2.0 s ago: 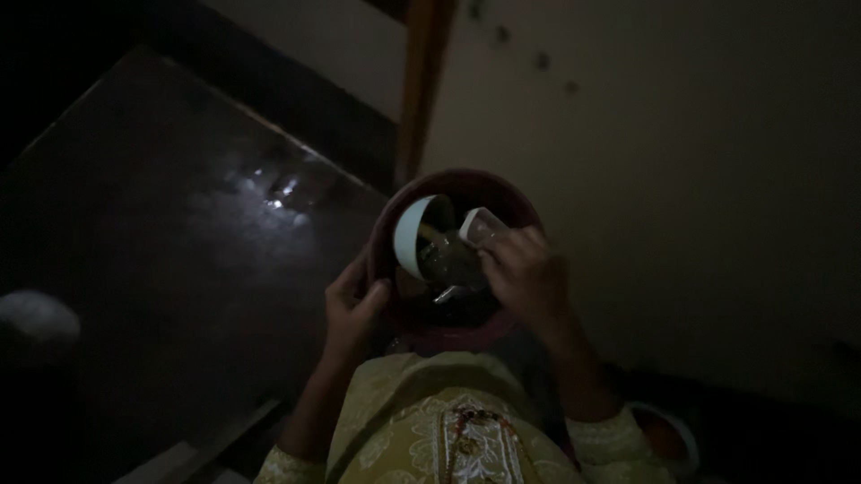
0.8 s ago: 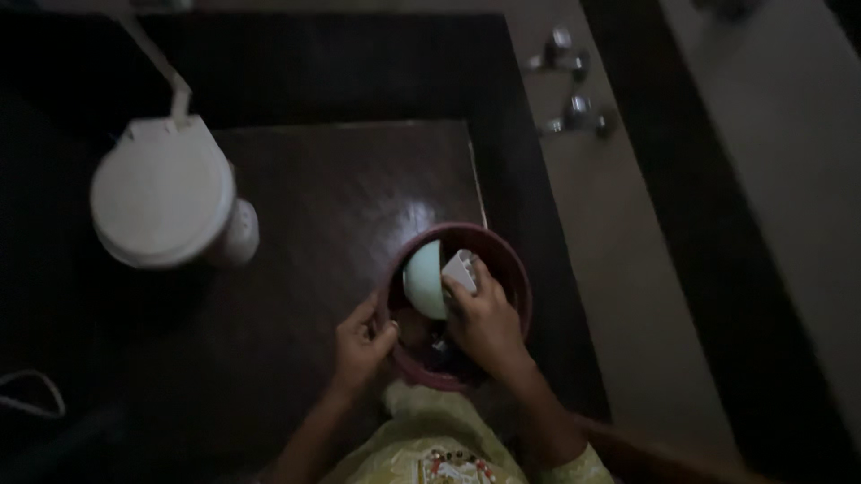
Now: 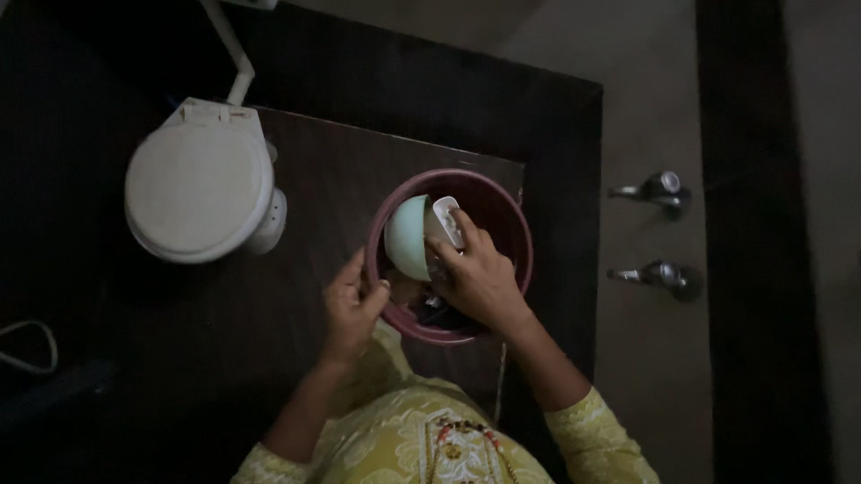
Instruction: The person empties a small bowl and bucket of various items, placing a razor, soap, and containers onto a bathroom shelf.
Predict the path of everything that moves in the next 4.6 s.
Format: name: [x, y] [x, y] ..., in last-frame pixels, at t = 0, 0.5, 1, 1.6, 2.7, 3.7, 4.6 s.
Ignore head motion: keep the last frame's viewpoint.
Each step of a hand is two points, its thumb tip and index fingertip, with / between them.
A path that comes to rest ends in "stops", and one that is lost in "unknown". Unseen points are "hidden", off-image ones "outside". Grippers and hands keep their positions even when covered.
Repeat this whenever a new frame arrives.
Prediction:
maroon plastic bucket: [451, 255] [394, 189] [383, 129] [375, 47] outside outside outside
small mint green bowl: [408, 238] [346, 157] [325, 76] outside outside outside outside
white soap dish: [448, 222] [386, 167] [363, 84] outside outside outside outside
silver foil sachets: [433, 302] [383, 232] [379, 169] [387, 103] outside outside outside
tan paper packet: [406, 289] [353, 221] [344, 166] [352, 105] [285, 4] [275, 10] outside
left hand: [385, 285]/[378, 247] [334, 214]/[324, 176] [318, 156]/[312, 133] [316, 90]/[305, 74] outside [251, 9]/outside outside
right hand: [436, 273]/[429, 240] [381, 212]/[373, 195] [381, 139]/[378, 124] [389, 57]/[375, 39] outside outside outside

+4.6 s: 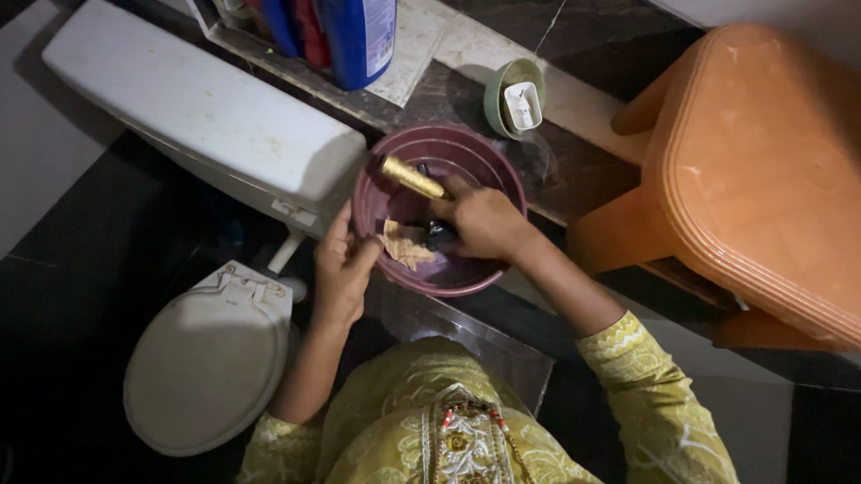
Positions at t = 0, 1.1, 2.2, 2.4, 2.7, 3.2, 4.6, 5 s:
maroon plastic bucket: [439, 210] [435, 205] [431, 197] [434, 189] [434, 181] [425, 208] [440, 210] [443, 224]
gold tube: [412, 177] [408, 113] [413, 115] [411, 116] [446, 64] [480, 45] [467, 73] [467, 73]
silver foil sachets: [439, 234] [435, 185] [440, 176] [437, 173] [471, 130] [470, 96] [479, 109] [479, 109]
black razor: hidden hidden hidden hidden [505, 98] [489, 83] [489, 137] [489, 137]
black-handled scissors: hidden hidden [411, 202] [412, 198] [409, 188] [402, 213] hidden [457, 198]
tan paper packet: [406, 245] [405, 237] [404, 233] [408, 226] [405, 218] [397, 244] [395, 240] [447, 192]
left hand: [378, 240]/[363, 195] [376, 235]/[359, 189] [375, 227]/[356, 183] [378, 223]/[361, 179] [376, 216]/[359, 171] [369, 239]/[353, 197] [384, 250]/[365, 205] [388, 256]/[371, 210]
right hand: [453, 243]/[433, 209] [444, 199]/[439, 161] [450, 188]/[453, 163] [445, 190]/[446, 168] [478, 121]/[485, 98] [475, 106]/[495, 93] [415, 259]/[396, 219] [447, 226]/[439, 185]

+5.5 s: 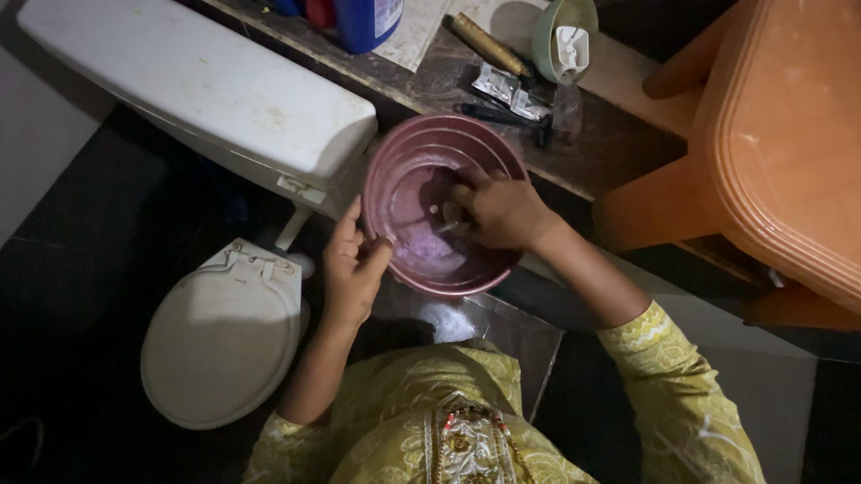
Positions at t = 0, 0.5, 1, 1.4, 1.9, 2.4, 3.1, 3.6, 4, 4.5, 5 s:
maroon plastic bucket: [447, 204] [451, 206] [457, 207] [456, 193] [438, 196] [436, 199] [428, 192] [247, 184] [332, 215] [380, 221] [418, 213]
black-handled scissors: [453, 214] [443, 239] [477, 187] [476, 165] [527, 63] hidden hidden [548, 103] stops
tan paper packet: [452, 214] [458, 200] [465, 185] [465, 160] [516, 71] [517, 73] [520, 76] [529, 88] stops
left hand: [388, 241]/[365, 194] [393, 241]/[372, 194] [396, 240]/[377, 192] [397, 231]/[372, 184] [376, 233]/[351, 191] [378, 235]/[355, 194] [364, 236]/[341, 192] [225, 285]/[160, 267] [299, 295]/[247, 267] [344, 291]/[307, 263] [368, 271]/[337, 235]
right hand: [458, 230]/[451, 193] [451, 246]/[440, 209] [475, 215]/[467, 171] [474, 195]/[461, 167] [522, 106]/[515, 79] [515, 111]/[528, 82] [528, 106]/[533, 84] [435, 248]/[432, 248] [383, 240]/[371, 223] [385, 248]/[385, 235] [429, 250]/[435, 228]

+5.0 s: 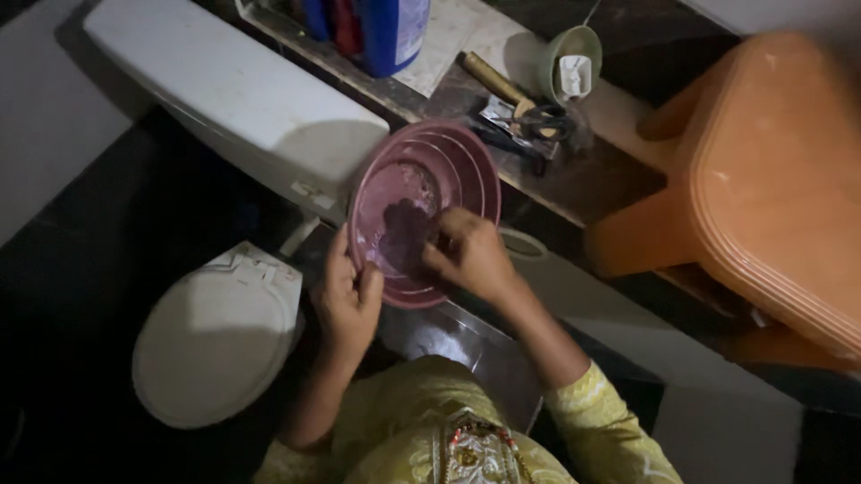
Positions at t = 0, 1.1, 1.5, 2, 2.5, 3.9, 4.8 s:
maroon plastic bucket: [424, 214] [383, 155] [418, 63] [305, 145] [165, 351] [435, 304] [476, 292]
left hand: [372, 264]/[346, 226] [342, 214]/[307, 180] [380, 115]/[360, 67] [260, 227]/[216, 187] [140, 377]/[99, 375] [332, 377]/[324, 370] [344, 363]/[338, 353]
right hand: [430, 251]/[438, 232] [477, 265]/[480, 251] [480, 271]/[480, 260] [487, 288]/[485, 277] [459, 301]/[458, 292] [438, 305]/[438, 297] [477, 291]/[484, 287]

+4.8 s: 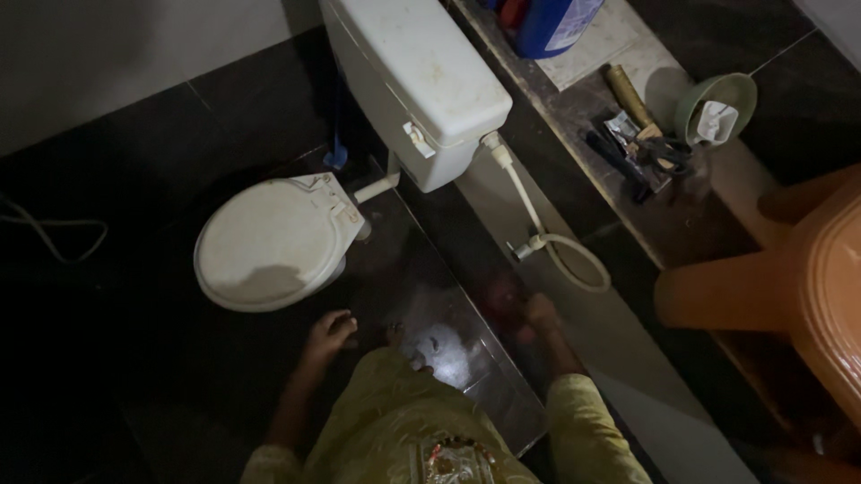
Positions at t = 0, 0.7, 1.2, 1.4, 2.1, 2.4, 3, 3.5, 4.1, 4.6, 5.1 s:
maroon plastic bucket: [503, 307] [447, 256] [491, 334] [504, 316] [454, 254] [446, 237] [445, 229] [453, 234] [459, 237] [459, 244] [463, 252]
small mint green bowl: [714, 110] [714, 110] [714, 110] [714, 110] [714, 110] [675, 77] [682, 62] [603, 83] [458, 220] [480, 213] [486, 222]
left hand: [358, 318]/[356, 308] [366, 244]/[392, 236] [398, 251]/[394, 241] [402, 245]/[400, 238] [405, 263]/[413, 261] [394, 245]/[404, 236] [391, 237]/[394, 227] [397, 242]/[401, 222] [404, 242]/[413, 224] [404, 246]/[412, 229] [406, 252]/[414, 239]
right hand: [505, 306]/[513, 306] [461, 329]/[465, 319] [503, 333]/[513, 339] [502, 331]/[508, 334] [498, 310]/[487, 281] [667, 91]/[680, 91] [717, 76]/[698, 76] [592, 157]/[598, 149] [488, 271]/[474, 253] [492, 271]/[484, 250] [494, 278]/[486, 262]

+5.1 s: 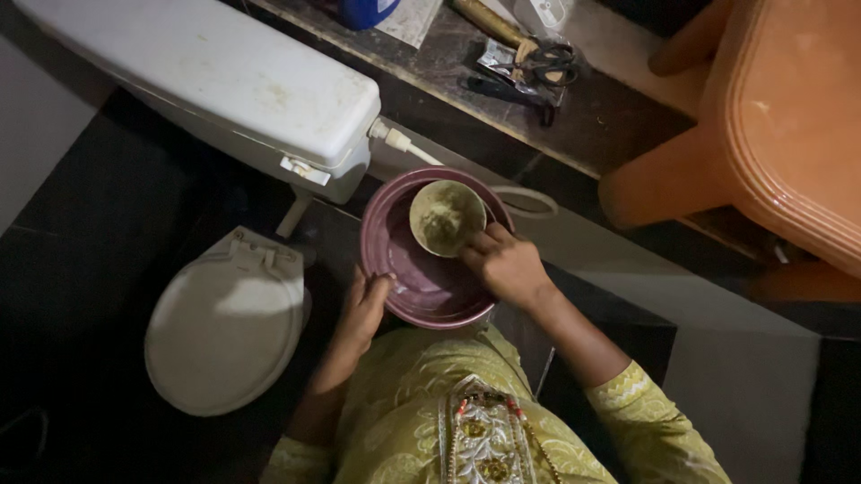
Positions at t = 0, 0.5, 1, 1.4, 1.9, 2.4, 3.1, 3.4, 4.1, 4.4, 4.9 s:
maroon plastic bucket: [437, 247] [439, 250] [440, 249] [429, 249] [426, 257] [411, 259] [424, 255] [425, 261] [437, 247] [445, 245] [486, 238]
small mint green bowl: [447, 218] [448, 225] [452, 224] [443, 224] [439, 231] [421, 232] [437, 230] [438, 235] [451, 220] [461, 216] [502, 209]
white soap dish: [549, 12] [549, 12] [549, 12] [549, 12] [549, 12] outside [558, 97] [552, 117] [520, 194] [523, 245] [564, 237]
left hand: [386, 277]/[386, 259] [389, 279]/[388, 260] [387, 280]/[387, 261] [381, 281]/[379, 258] [375, 290]/[373, 269] [363, 291]/[362, 276] [369, 284]/[373, 264] [370, 289]/[369, 258] [382, 277]/[381, 255] [387, 277]/[384, 251] [422, 282]/[421, 253]
right hand: [479, 262]/[465, 250] [482, 268]/[465, 255] [477, 267]/[465, 252] [468, 255]/[470, 243] [550, 12]/outside outside [542, 120]/[571, 92] [535, 136]/[590, 103] [509, 219]/[549, 173] [508, 277]/[543, 232] [543, 274]/[581, 230]

